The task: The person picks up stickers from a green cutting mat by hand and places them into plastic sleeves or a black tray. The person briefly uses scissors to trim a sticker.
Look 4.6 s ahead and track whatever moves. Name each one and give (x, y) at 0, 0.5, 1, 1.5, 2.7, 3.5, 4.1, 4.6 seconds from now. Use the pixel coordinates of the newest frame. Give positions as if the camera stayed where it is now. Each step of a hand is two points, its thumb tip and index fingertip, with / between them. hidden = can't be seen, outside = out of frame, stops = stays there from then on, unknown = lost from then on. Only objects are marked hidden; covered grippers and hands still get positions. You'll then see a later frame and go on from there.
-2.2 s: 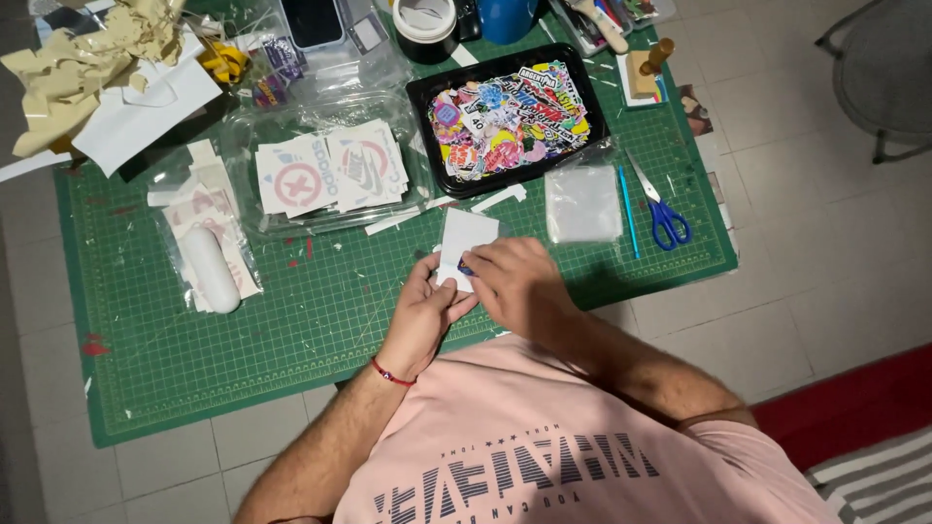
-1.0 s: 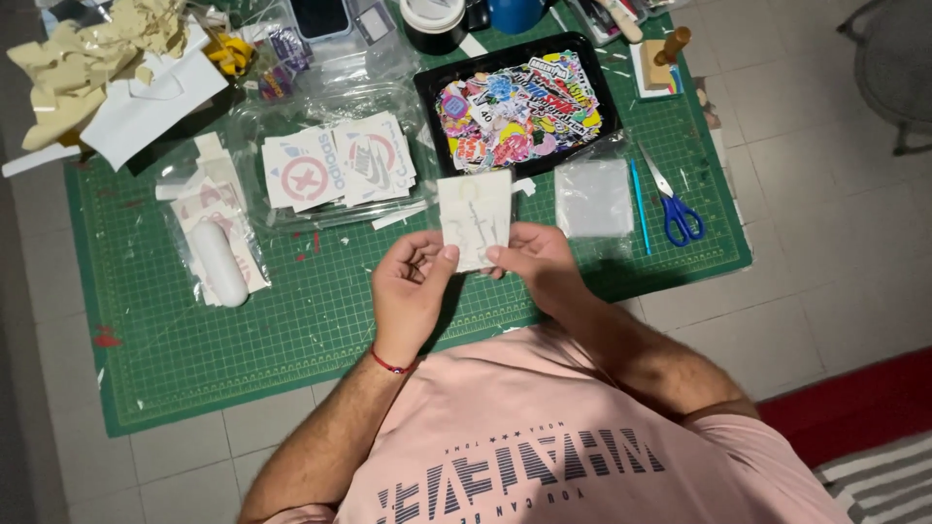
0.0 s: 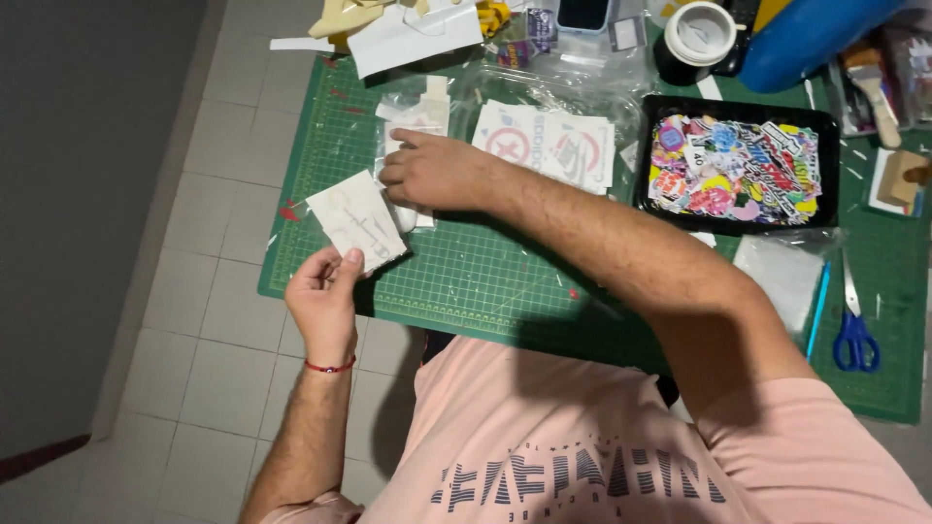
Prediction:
clear sleeve packed with white stickers: (357, 221) (392, 224) (407, 230) (418, 210) stops
white oblong case: (400, 201) (408, 139) (408, 191) (406, 222) (423, 206) stops
left hand: (355, 249)/(347, 248) (383, 251)/(377, 243) (398, 241)/(362, 212) (381, 247)/(368, 229) (440, 214)/(379, 168) (576, 292)/(585, 271) (621, 293)/(633, 280) (648, 291)/(657, 282)
right hand: (395, 190)/(397, 192) (439, 128)/(406, 127) (402, 176)/(411, 178) (398, 214)/(408, 215) (589, 326)/(583, 286) (680, 307)/(687, 280) (786, 333)/(809, 318) (788, 311)/(790, 308)

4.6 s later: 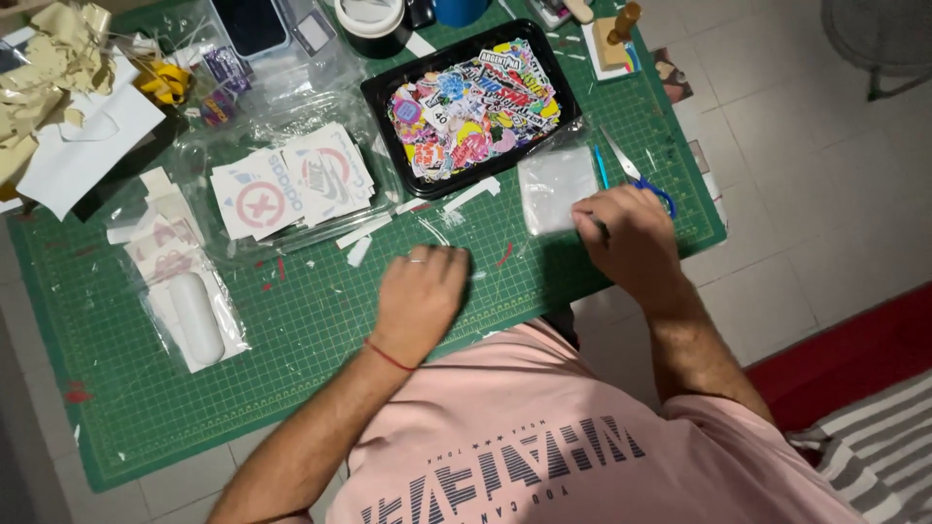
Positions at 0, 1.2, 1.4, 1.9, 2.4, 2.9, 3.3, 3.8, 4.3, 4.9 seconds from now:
white Adidas decal sheet: (264, 189) (264, 189) (264, 189) (264, 189) (258, 193) (237, 150) (324, 167) (423, 253) (425, 262) (425, 261)
left hand: (455, 265)/(459, 252) (382, 268)/(365, 258) (367, 264)/(359, 258) (258, 179)/(257, 179) (281, 188)/(270, 168) (210, 125)/(200, 118) (327, 202)/(321, 195) (355, 266)/(343, 256) (405, 282)/(405, 277) (408, 279)/(398, 262)
right hand: (572, 216)/(576, 209) (468, 253)/(468, 234) (483, 241)/(506, 246) (480, 248)/(488, 239) (494, 257)/(495, 223) (496, 259)/(497, 223) (449, 255)/(446, 212) (445, 244)/(446, 220) (449, 258)/(450, 240) (537, 87)/(537, 67)

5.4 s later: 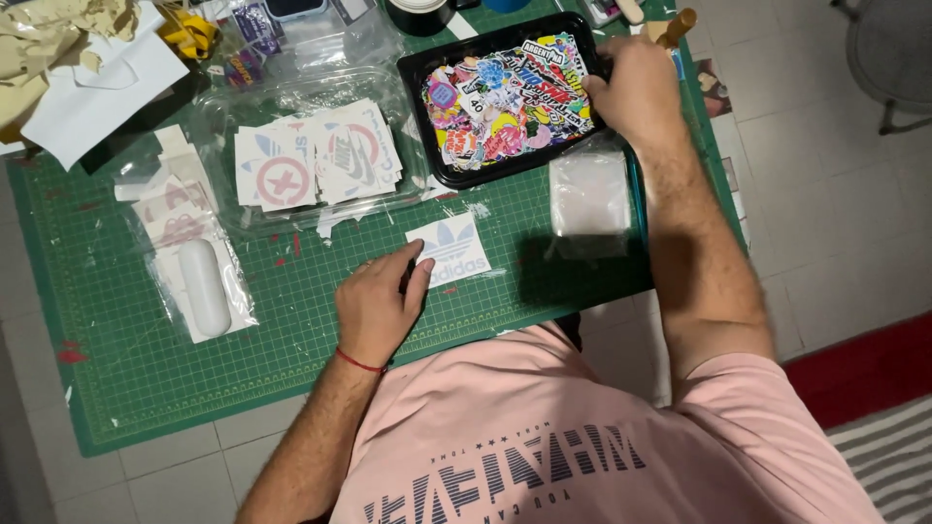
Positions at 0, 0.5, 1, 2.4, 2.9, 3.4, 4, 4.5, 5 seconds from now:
red and blue Amsoil sticker: (545, 93) (544, 88) (558, 89) (452, 267) stops
bunch of logo stickers: hidden hidden hidden (549, 98) (552, 94) (548, 96) (538, 96) (493, 199) (469, 246)
narrow white-backed lettered sticker: hidden hidden hidden hidden hidden (539, 90) (535, 89) (479, 186) (455, 226)
left hand: (429, 265)/(420, 246) (429, 265)/(419, 245) (430, 266)/(419, 246) (436, 266)/(426, 258) (432, 261)/(421, 245) (433, 262)/(422, 247) (435, 263)/(425, 248) (422, 253)/(416, 239) (424, 232)/(423, 229)
right hand: (583, 84)/(597, 52) (555, 101)/(566, 98) (583, 84)/(582, 83) (591, 111)/(590, 102) (546, 112)/(561, 89) (539, 114)/(553, 87) (548, 112)/(553, 103) (497, 217)/(485, 212) (478, 273)/(468, 268)

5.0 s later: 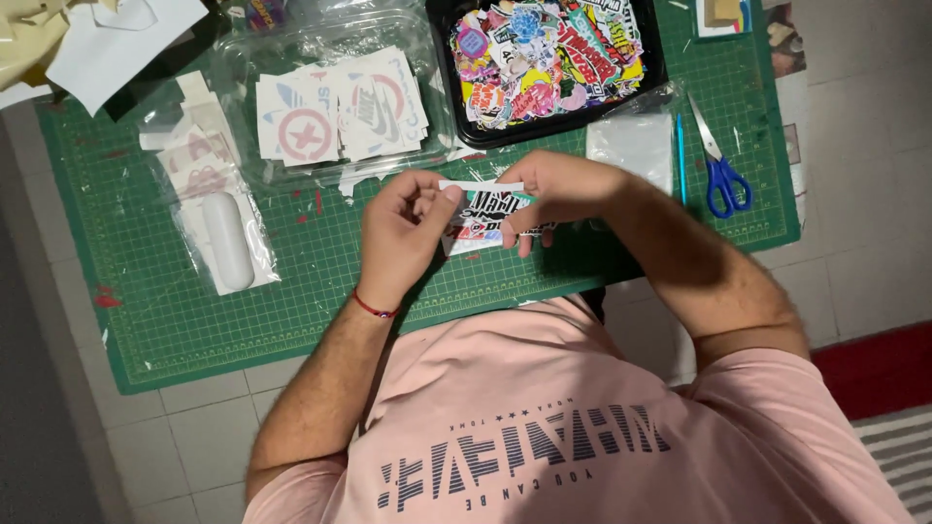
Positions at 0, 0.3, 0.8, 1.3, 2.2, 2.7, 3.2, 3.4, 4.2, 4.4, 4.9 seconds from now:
bunch of logo stickers: (497, 208) (503, 189) (499, 154) (492, 177) (544, 139) (511, 151) (525, 130) (526, 135) (555, 110) (548, 109) (513, 141)
narrow white-backed lettered sticker: (482, 186) (493, 216) (475, 193) (472, 203) (470, 61) (470, 61) (470, 61) (470, 61) (480, 62) (480, 62) (464, 58)
black and white Dunlop sticker: hidden hidden hidden (508, 187) (500, 181) (496, 178) (489, 201) (480, 211) stops
black and white Marlboro sticker: (497, 202) hidden hidden hidden (545, 142) (514, 145) (531, 129) (530, 134) (556, 118) (547, 121) (485, 188)
left hand: (449, 191)/(449, 188) (460, 244)/(468, 242) (461, 218)/(464, 232) (478, 220)/(459, 203) (516, 115)/(513, 105) (464, 168)/(462, 149) (451, 191)/(450, 179) (452, 213)/(456, 213) (471, 65)/(471, 55) (477, 73)/(471, 58) (457, 179)/(460, 166)
right hand: (504, 237)/(494, 232) (515, 207)/(496, 205) (503, 192)/(498, 190) (484, 213)/(476, 186) (532, 167)/(523, 165) (508, 180)/(493, 165) (520, 145)/(512, 149) (518, 150)/(530, 161) (555, 111)/(558, 122) (542, 125)/(532, 128) (517, 161)/(508, 165)

